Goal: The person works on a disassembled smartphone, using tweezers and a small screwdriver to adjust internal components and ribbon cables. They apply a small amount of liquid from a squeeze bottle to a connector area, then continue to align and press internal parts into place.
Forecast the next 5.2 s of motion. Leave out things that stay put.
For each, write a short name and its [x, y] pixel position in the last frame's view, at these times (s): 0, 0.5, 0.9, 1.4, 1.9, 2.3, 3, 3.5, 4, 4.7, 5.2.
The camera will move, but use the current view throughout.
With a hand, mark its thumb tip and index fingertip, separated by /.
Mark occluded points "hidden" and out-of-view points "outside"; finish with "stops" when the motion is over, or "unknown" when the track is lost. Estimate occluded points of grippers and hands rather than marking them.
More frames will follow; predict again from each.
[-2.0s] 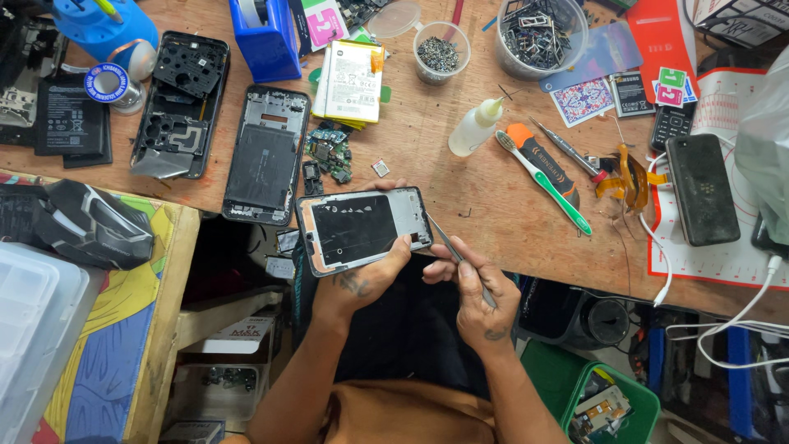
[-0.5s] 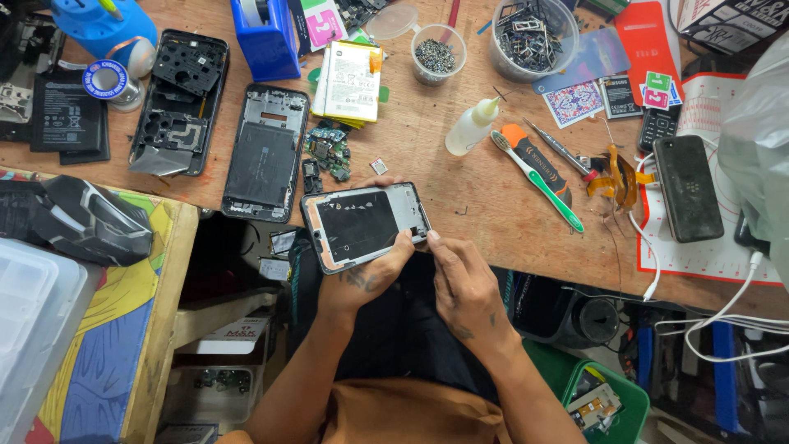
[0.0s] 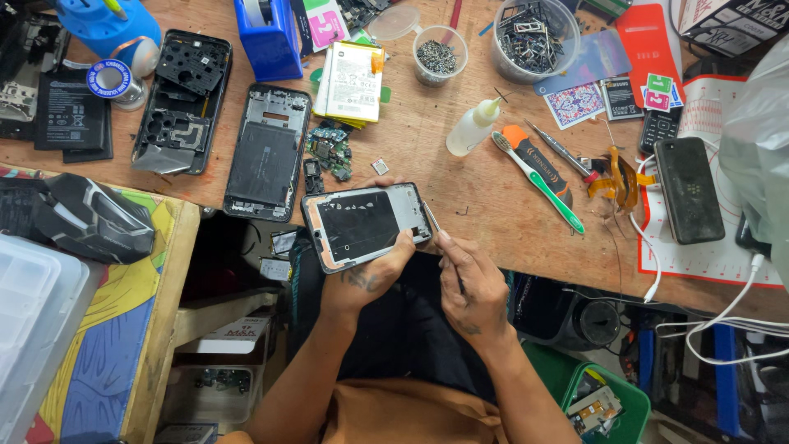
metal tweezers: [446, 249] [454, 246] [485, 234] [487, 264] [455, 257] [446, 252] [459, 262] [447, 253] [449, 250] [445, 246] [440, 248]
right hand: [447, 253]/[442, 229] [454, 252]/[452, 230] [481, 242]/[480, 220] [498, 268]/[489, 252] [456, 257]/[446, 240] [444, 257]/[438, 235] [459, 264]/[452, 244] [442, 256]/[439, 233] [449, 255]/[445, 233] [444, 251]/[437, 228] [437, 248]/[432, 226]

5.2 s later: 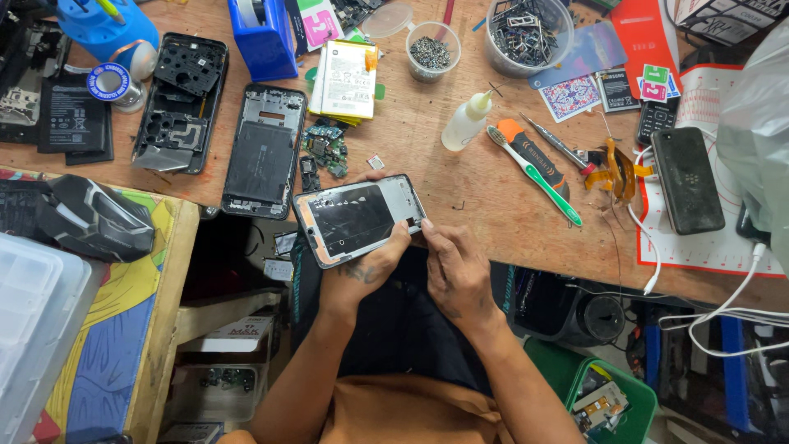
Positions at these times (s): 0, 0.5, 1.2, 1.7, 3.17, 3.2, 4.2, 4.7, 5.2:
smartphone midframe with black pad: [360, 221] [364, 221] [361, 221] [361, 221] [362, 222] [362, 222] [360, 224] [355, 228] [371, 245]
metal tweezers: [434, 242] [445, 242] [436, 238] [442, 227] [442, 221] [442, 221] [437, 222] [482, 219] [439, 265]
left hand: [401, 224]/[388, 178] [407, 224]/[388, 177] [403, 225]/[383, 177] [406, 224]/[385, 177] [404, 226]/[384, 177] [404, 227]/[385, 178] [402, 229]/[387, 181] [385, 252]/[398, 212] [399, 271]/[416, 235]
right hand: [432, 242]/[426, 219] [443, 244]/[439, 225] [435, 239]/[428, 215] [440, 234]/[438, 212] [440, 230]/[437, 205] [441, 229]/[438, 204] [436, 225]/[432, 204] [505, 241]/[485, 211] [428, 323]/[432, 255]

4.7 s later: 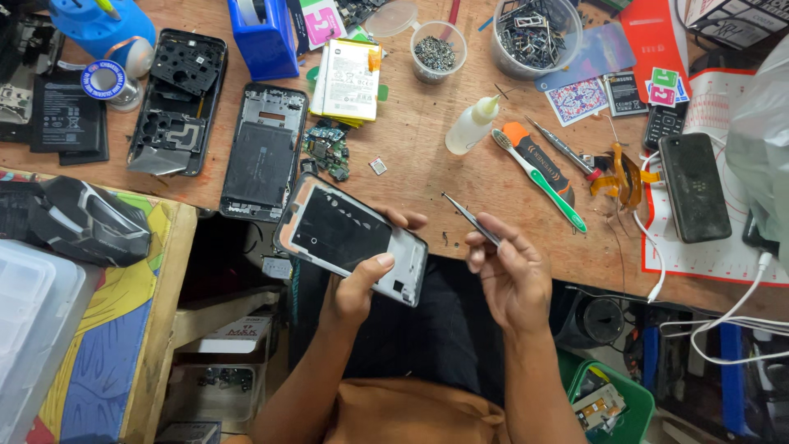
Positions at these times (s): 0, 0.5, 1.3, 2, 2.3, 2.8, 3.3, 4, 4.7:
smartphone midframe with black pad: [353, 239] [369, 256] [359, 266] [341, 259] [355, 270] [372, 284] [351, 255] [374, 262] [391, 247]
metal tweezers: [481, 228] [438, 276] hidden hidden hidden hidden hidden hidden hidden
left hand: [383, 263]/[396, 222] [397, 282]/[415, 246] [393, 292]/[408, 261] [384, 285]/[387, 219] [398, 296]/[398, 233] [409, 309]/[417, 256] [389, 275]/[392, 216] [385, 282]/[408, 229] [387, 252]/[398, 241]
right hand: [504, 251]/[484, 219] [427, 334]/[431, 266] [496, 263]/[484, 258] [461, 278]/[455, 258] [436, 289]/[440, 255] [459, 259]/[453, 275] [460, 296]/[459, 293] [456, 277]/[462, 258] [419, 323]/[411, 281]

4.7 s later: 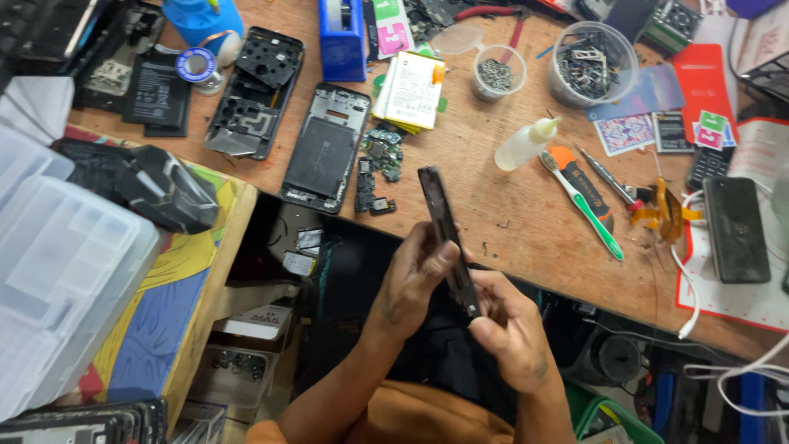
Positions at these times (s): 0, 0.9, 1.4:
smartphone midframe with black pad: [450, 244] [465, 236] [456, 228]
right hand: [471, 320]/[460, 281] [513, 283]/[485, 278] [510, 279]/[484, 275]

